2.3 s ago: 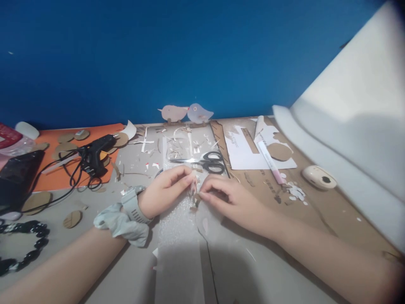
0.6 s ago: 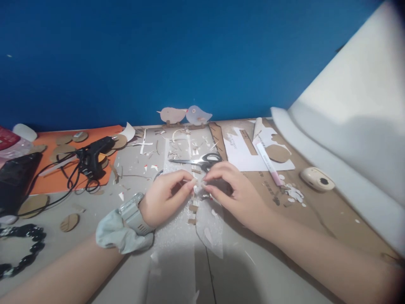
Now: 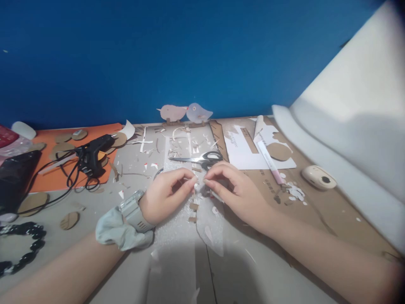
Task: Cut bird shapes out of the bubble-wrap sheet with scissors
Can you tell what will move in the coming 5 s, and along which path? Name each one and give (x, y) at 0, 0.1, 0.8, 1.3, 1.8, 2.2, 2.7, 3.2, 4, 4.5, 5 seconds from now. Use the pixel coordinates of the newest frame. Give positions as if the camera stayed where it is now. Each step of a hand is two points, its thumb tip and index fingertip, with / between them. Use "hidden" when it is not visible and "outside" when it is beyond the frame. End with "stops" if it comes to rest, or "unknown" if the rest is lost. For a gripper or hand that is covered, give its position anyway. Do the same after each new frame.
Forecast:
left hand: (196, 182)/(198, 188) (197, 184)/(200, 189) (197, 186)/(203, 186) (197, 187)/(203, 185) (198, 187)/(202, 188) (199, 188)/(202, 190) (198, 189)/(200, 194) (199, 190)/(202, 191) (196, 183)/(197, 187) (196, 180)/(194, 184) (198, 186)/(199, 196)
right hand: (211, 179)/(208, 183) (212, 181)/(208, 183) (211, 186)/(208, 185) (210, 187)/(204, 184) (212, 187)/(206, 186) (210, 188)/(204, 188) (210, 191)/(208, 196) (211, 192)/(207, 190) (208, 192)/(203, 195) (210, 186)/(205, 191) (213, 192)/(206, 191)

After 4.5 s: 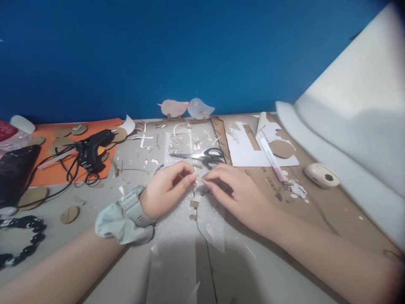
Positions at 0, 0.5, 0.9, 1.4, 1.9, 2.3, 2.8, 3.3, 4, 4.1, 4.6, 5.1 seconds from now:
small white paper piece: (198, 181) (201, 186) (199, 185) (203, 185) (203, 183) (202, 183) (201, 183) (203, 184) (204, 187) stops
left hand: (196, 176)/(194, 181) (199, 182)/(200, 192) (198, 183)/(199, 190) (199, 185)/(201, 185) (199, 184)/(202, 187) (196, 184)/(200, 190) (195, 182)/(200, 188) (199, 184)/(204, 187) (200, 189)/(201, 195) (199, 190)/(200, 196) (199, 192)/(201, 198) (202, 189)/(203, 199)
right hand: (210, 183)/(205, 188) (214, 189)/(206, 188) (212, 194)/(202, 188) (211, 185)/(205, 179) (212, 182)/(207, 185) (211, 185)/(206, 189) (211, 180)/(208, 187) (210, 184)/(212, 191) (211, 193)/(214, 201) (210, 192)/(213, 201) (210, 194)/(216, 203) (211, 191)/(215, 201)

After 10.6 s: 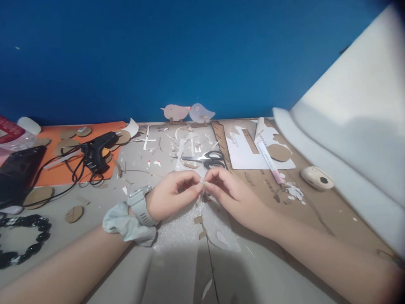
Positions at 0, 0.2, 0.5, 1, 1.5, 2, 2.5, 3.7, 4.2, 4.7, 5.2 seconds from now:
small white paper piece: (203, 185) (202, 185) (201, 189) (202, 186) (204, 189) (201, 191) (204, 193) (204, 188) (204, 191) stops
left hand: (205, 186)/(202, 196) (204, 187)/(202, 197) (204, 190)/(202, 201) (203, 186)/(201, 196) (202, 188)/(200, 199) (200, 190)/(196, 201) (201, 188)/(196, 194) (200, 186)/(202, 190) (199, 191)/(202, 196) (200, 195)/(198, 200) (202, 189)/(202, 197)
right hand: (207, 182)/(206, 186) (206, 182)/(208, 188) (204, 186)/(208, 195) (207, 183)/(207, 187) (210, 182)/(209, 188) (214, 194)/(204, 192) (215, 187)/(210, 189) (212, 190)/(207, 186) (212, 194)/(209, 197) (211, 194)/(210, 200) (213, 189)/(210, 197)

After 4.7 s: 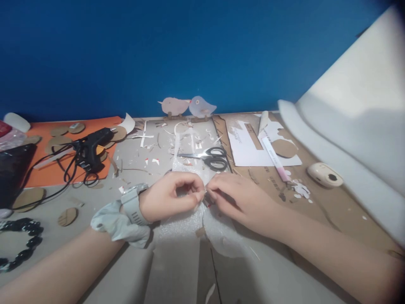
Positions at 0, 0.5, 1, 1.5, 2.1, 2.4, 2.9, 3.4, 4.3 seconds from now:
pale lavender bird cutout with cardboard legs: (223, 236) (223, 236) (223, 236) (223, 236) (223, 236) (221, 236) (221, 240) (225, 195) (224, 196)
small white paper piece: (206, 193) (207, 193) (207, 193) (205, 185) (198, 168) (197, 166) (194, 163) (199, 167) (199, 176)
left hand: (202, 196)/(200, 202) (204, 190)/(204, 197) (202, 193)/(203, 199) (204, 181)/(203, 190) (200, 172)/(201, 175) (196, 168)/(198, 168) (192, 164)/(194, 164) (197, 175)/(199, 168) (200, 182)/(202, 171)
right hand: (214, 194)/(213, 201) (216, 189)/(213, 198) (215, 193)/(214, 200) (216, 181)/(212, 187) (217, 214)/(219, 206) (216, 222)/(217, 203) (217, 216)/(230, 214) (226, 169)/(240, 180) (228, 170)/(242, 180)

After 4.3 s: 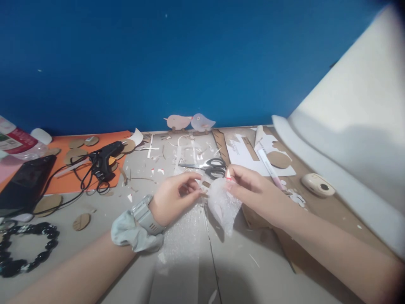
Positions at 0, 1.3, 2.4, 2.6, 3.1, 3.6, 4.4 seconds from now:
left hand: (202, 191)/(204, 180) (203, 184)/(202, 196) (203, 183)/(204, 192) (201, 182)/(206, 188) (201, 183)/(210, 182) (202, 185)/(206, 191) (204, 187)/(202, 199)
right hand: (226, 180)/(238, 189) (223, 183)/(231, 189) (215, 192)/(216, 194) (216, 191)/(220, 196) (218, 196)/(221, 199) (215, 195)/(218, 200) (215, 195)/(214, 200)

